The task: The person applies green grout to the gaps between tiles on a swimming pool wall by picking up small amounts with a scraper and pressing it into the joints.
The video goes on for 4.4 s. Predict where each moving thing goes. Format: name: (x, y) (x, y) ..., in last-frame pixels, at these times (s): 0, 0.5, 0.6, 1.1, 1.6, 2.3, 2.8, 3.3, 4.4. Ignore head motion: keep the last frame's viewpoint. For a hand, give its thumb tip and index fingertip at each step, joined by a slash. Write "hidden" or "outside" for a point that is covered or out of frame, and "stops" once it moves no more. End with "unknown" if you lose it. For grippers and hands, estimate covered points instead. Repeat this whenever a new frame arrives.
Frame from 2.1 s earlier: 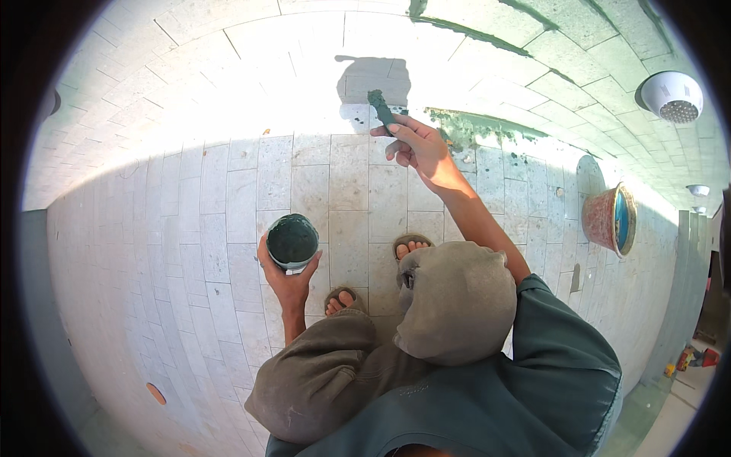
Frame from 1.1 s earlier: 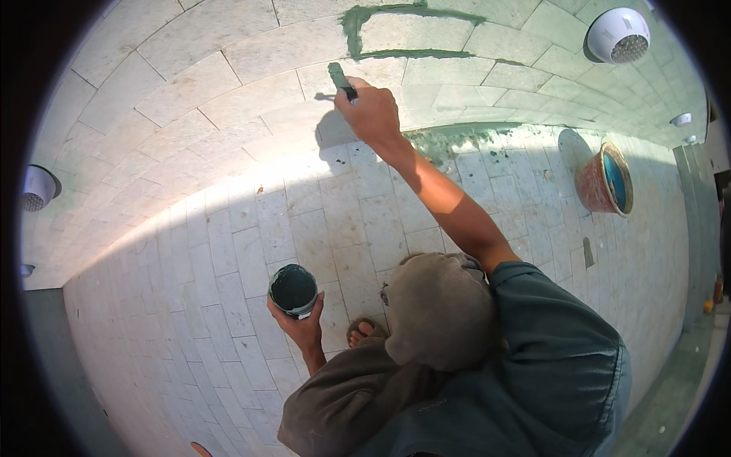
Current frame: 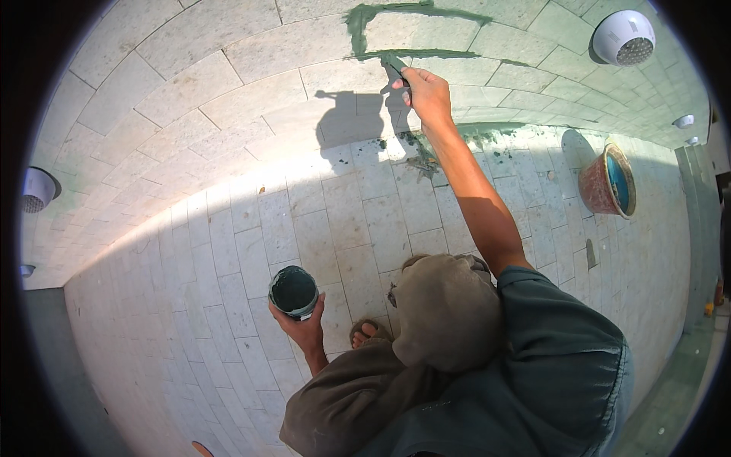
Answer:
narrow grout-covered scraper: (399, 71) (377, 65) (368, 67) (381, 71) (359, 72) (397, 68) (396, 71) (323, 77) (335, 80)
right hand: (404, 68)/(394, 77) (369, 74)/(381, 75) (361, 75)/(373, 73) (379, 77)/(383, 69) (354, 79)/(359, 59) (401, 77)/(406, 65) (394, 79)/(398, 59) (329, 90)/(326, 70) (339, 96)/(336, 73)

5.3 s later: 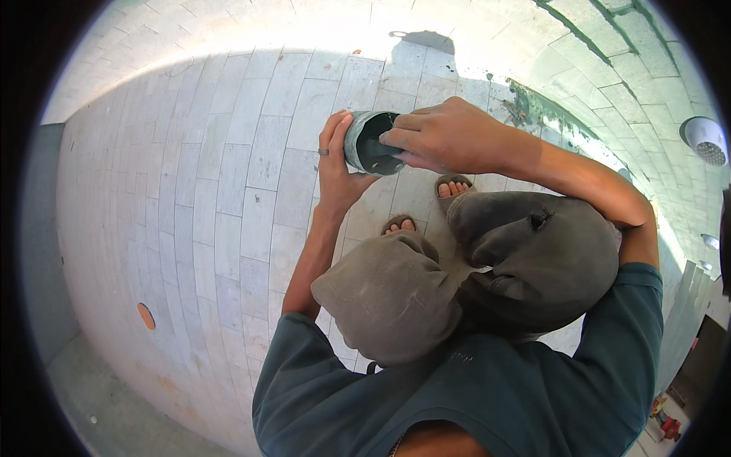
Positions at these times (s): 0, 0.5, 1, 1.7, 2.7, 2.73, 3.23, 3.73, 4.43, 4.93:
small cup of green grout: (373, 143) (359, 152) (332, 142) (304, 151) (312, 148) (311, 148) (316, 145) (326, 132) (288, 134) (330, 98)
narrow grout-covered scraper: (382, 149) (372, 156) (427, 58) (513, 5) outside outside (524, 11) (511, 7) (547, 37) (518, 14)
left hand: (393, 162)/(350, 114) (378, 163)/(327, 130) (361, 158)/(305, 132) (335, 158)/(284, 143) (346, 157)/(293, 140) (345, 158)/(292, 141) (350, 155)/(297, 136) (360, 147)/(310, 121) (325, 143)/(273, 125) (359, 116)/(318, 88)
right hand: (412, 153)/(393, 136) (385, 163)/(376, 151) (450, 66)/(432, 65) (502, 4)/(509, 14) outside/(508, 3) outside/(506, 4) (521, 16)/(523, 22) (504, 13)/(511, 18) (537, 37)/(545, 39) (512, 16)/(521, 18)

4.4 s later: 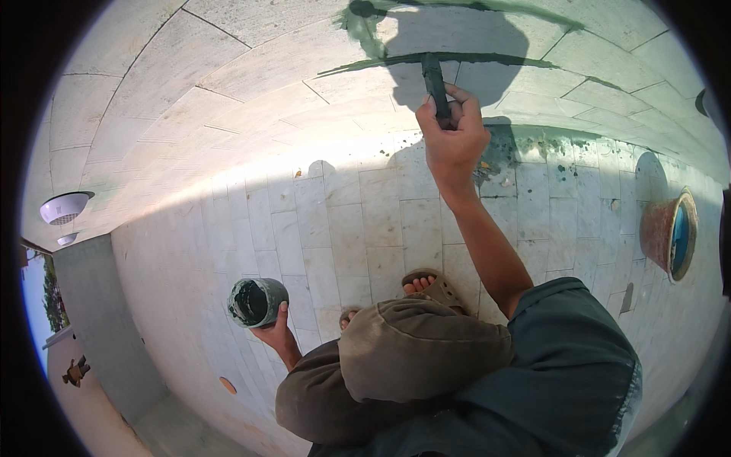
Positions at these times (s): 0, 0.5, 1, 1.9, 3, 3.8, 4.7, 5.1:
small cup of green grout: (257, 303) (277, 258) (290, 274) (265, 292) (305, 273) (306, 262) (292, 271) (289, 273)
narrow grout-covered scraper: (435, 89) (376, 91) (415, 75) (317, 89) (314, 282) (339, 175) (329, 91) (364, 74)
left hand: (283, 301)/(247, 296) (304, 265)/(267, 250) (314, 286)/(276, 264) (290, 303)/(254, 285) (322, 276)/(279, 267) (327, 272)/(282, 255) (316, 281)/(274, 265) (313, 282)/(274, 268)
right hand: (420, 101)/(435, 93) (369, 103)/(384, 93) (405, 83)/(424, 74) (317, 101)/(325, 78) (319, 289)/(318, 275) (349, 184)/(347, 176) (328, 103)/(338, 86) (373, 86)/(379, 66)

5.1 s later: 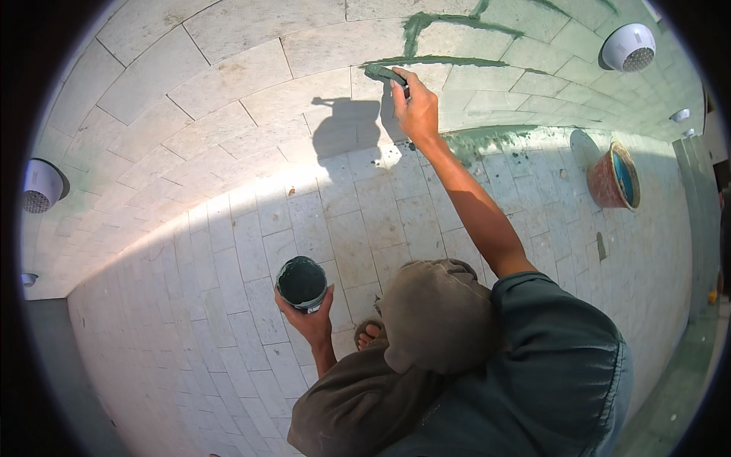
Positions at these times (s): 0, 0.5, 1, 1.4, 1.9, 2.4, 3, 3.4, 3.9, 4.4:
small cup of green grout: (302, 283) (303, 282) (307, 280) (307, 279) (309, 276) (310, 273) (311, 269) (318, 277) (318, 280) (323, 269)
narrow grout-covered scraper: (386, 75) (424, 78) (393, 79) (375, 90) (418, 90) (405, 81) (319, 170) (324, 274) (327, 266) (339, 273)
right hand: (393, 83)/(397, 70) (419, 88)/(427, 73) (394, 85)/(391, 65) (376, 96)/(368, 79) (413, 101)/(417, 84) (403, 84)/(403, 67) (333, 180)/(322, 163) (339, 277)/(324, 268) (335, 275)/(332, 263) (339, 275)/(342, 274)

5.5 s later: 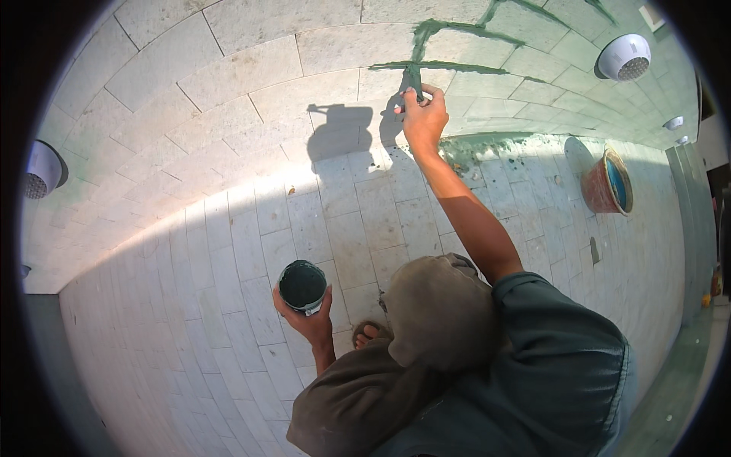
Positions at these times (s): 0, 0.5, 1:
narrow grout-covered scraper: (413, 83) (386, 84) (408, 82)
right hand: (408, 90)/(416, 89) (379, 94)/(387, 88) (399, 92)/(410, 87)

